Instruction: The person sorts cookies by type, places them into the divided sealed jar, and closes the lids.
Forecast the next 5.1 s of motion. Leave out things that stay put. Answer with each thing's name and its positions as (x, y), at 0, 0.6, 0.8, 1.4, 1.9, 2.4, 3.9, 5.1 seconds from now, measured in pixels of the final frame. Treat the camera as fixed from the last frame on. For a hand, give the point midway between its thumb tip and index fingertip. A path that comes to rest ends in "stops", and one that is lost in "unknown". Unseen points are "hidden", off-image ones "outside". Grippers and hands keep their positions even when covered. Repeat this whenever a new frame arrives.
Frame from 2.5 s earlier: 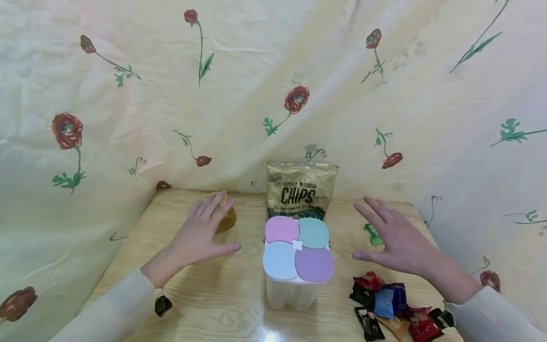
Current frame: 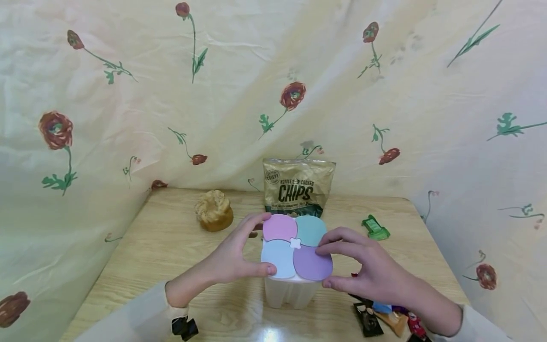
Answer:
purple flip lid of the divided jar: (313, 263) (312, 263) (312, 263) (313, 257) (310, 249) (308, 241) stops
left hand: (283, 239) (283, 239) (283, 239) (283, 238) (282, 238) (283, 239) (304, 250) (306, 251)
right hand: (328, 271) (328, 268) (328, 269) (333, 261) (333, 244) (330, 232) (326, 227) (361, 259)

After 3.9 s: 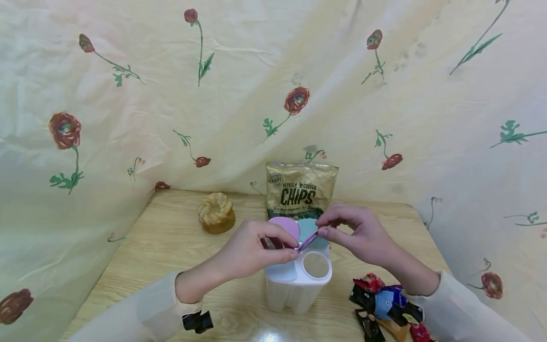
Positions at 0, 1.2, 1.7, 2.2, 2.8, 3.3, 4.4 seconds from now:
red triangular cookie packet: (369, 283) (369, 283) (369, 283) (367, 282) (371, 280) (371, 276) (353, 245)
right hand: (329, 230) (363, 264) (367, 278) (366, 283) (375, 286) (375, 279) (366, 241)

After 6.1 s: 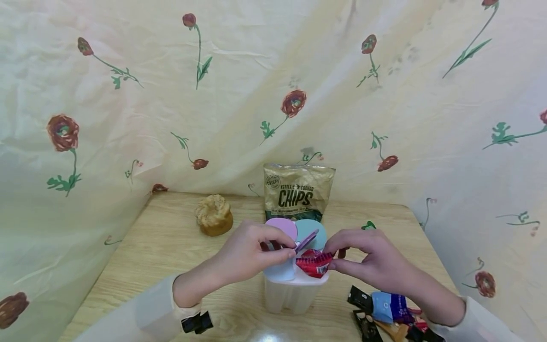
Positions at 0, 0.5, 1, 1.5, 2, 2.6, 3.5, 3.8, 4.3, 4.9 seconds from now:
right hand: (336, 260) (333, 262) (331, 267) (326, 261) (321, 269) (336, 261) (368, 286) (370, 301) (375, 305) (408, 293)

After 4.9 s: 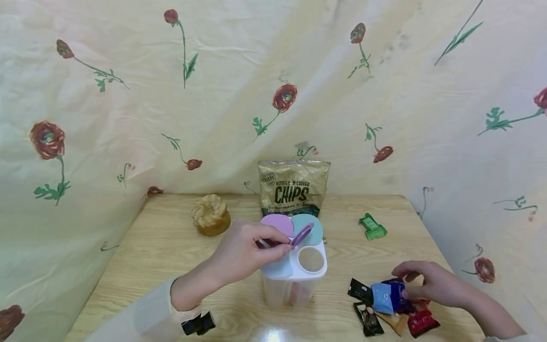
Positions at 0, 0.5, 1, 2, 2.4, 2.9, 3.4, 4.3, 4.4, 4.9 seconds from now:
dark blue triangular cookie packet: (399, 295) (400, 297) (400, 297) (390, 251) (368, 240) (340, 237) (323, 243) (325, 254) (326, 255) (322, 261)
right hand: (407, 284) (406, 288) (403, 287) (394, 247) (373, 236) (352, 232) (334, 242) (336, 249) (335, 251) (328, 254)

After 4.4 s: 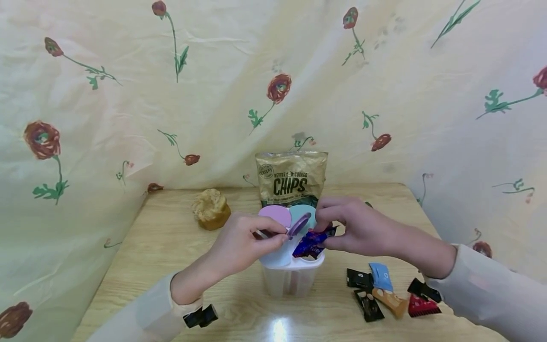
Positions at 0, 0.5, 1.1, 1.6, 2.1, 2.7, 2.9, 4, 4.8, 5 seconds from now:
dark blue triangular cookie packet: (312, 243) (309, 248) (307, 249) (308, 250) (308, 251) (305, 252) (304, 254) (307, 254) stops
right hand: (332, 240) (325, 244) (321, 247) (318, 247) (316, 248) (312, 251) (312, 252) (322, 249) (412, 261) (425, 274)

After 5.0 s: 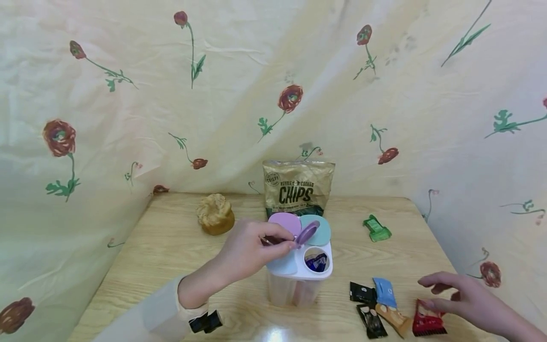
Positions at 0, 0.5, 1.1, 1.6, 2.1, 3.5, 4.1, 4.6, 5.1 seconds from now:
red triangular cookie packet: (428, 319) (426, 318) (430, 321) (426, 298) (385, 255) (321, 254) (319, 253) stops
right hand: (431, 290) (437, 301) (436, 307) (435, 287) (404, 251) (336, 250) (336, 253) (330, 261) (321, 260)

